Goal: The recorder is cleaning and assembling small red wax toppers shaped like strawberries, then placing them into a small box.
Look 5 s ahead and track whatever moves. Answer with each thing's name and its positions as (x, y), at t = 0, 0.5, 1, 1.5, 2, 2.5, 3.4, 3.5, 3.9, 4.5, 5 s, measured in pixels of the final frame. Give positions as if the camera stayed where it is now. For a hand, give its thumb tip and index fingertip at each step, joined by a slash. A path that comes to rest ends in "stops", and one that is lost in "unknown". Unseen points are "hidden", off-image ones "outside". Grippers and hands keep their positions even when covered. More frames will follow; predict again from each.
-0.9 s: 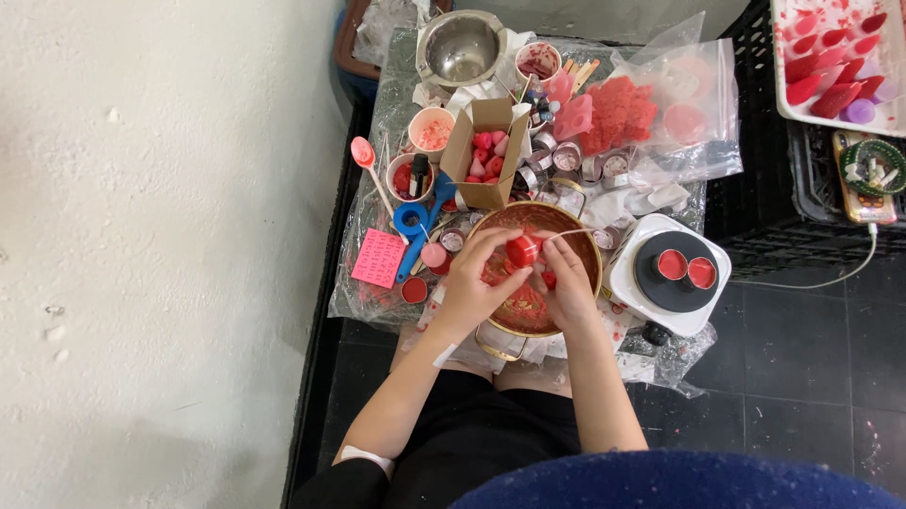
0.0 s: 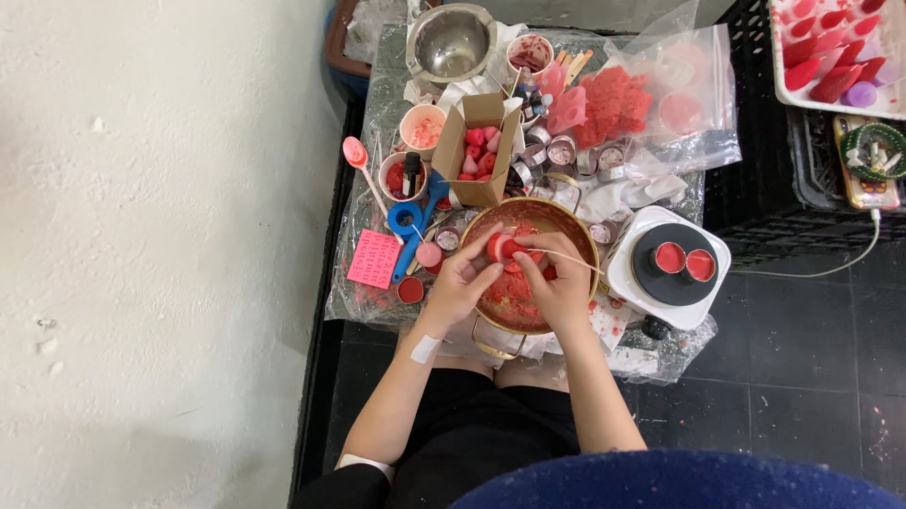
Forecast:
strawberry-topped tealight candle with wick: (501, 247) (491, 244) (490, 245) (499, 262) (361, 256) (378, 249) stops
pink wax disc with long wick: (429, 253) (429, 253) (429, 253) (429, 253) (429, 253) (429, 253) (452, 267) (451, 270) (456, 268) (458, 259) (451, 258)
red wax strawberry topper: (549, 274) (538, 263) (538, 275) (551, 266) (535, 244) (527, 242) (521, 253) (518, 254) (515, 258) (517, 255) (522, 245)
left hand: (499, 268)/(498, 225) (474, 249)/(494, 233) (466, 236)/(498, 242) (483, 262)/(503, 254) (373, 266)/(355, 245) (391, 268)/(356, 255) (435, 262)/(464, 238) (432, 263)/(467, 241) (440, 267)/(466, 240) (471, 272)/(449, 236) (464, 271)/(443, 235)
right hand: (518, 256)/(521, 242) (550, 250)/(541, 231) (506, 269)/(507, 239) (528, 262)/(524, 238) (538, 253)/(537, 229) (536, 242)/(533, 233) (530, 250)/(517, 240) (528, 253)/(515, 242) (524, 258)/(515, 247) (522, 255)/(519, 245) (523, 255)/(524, 231)

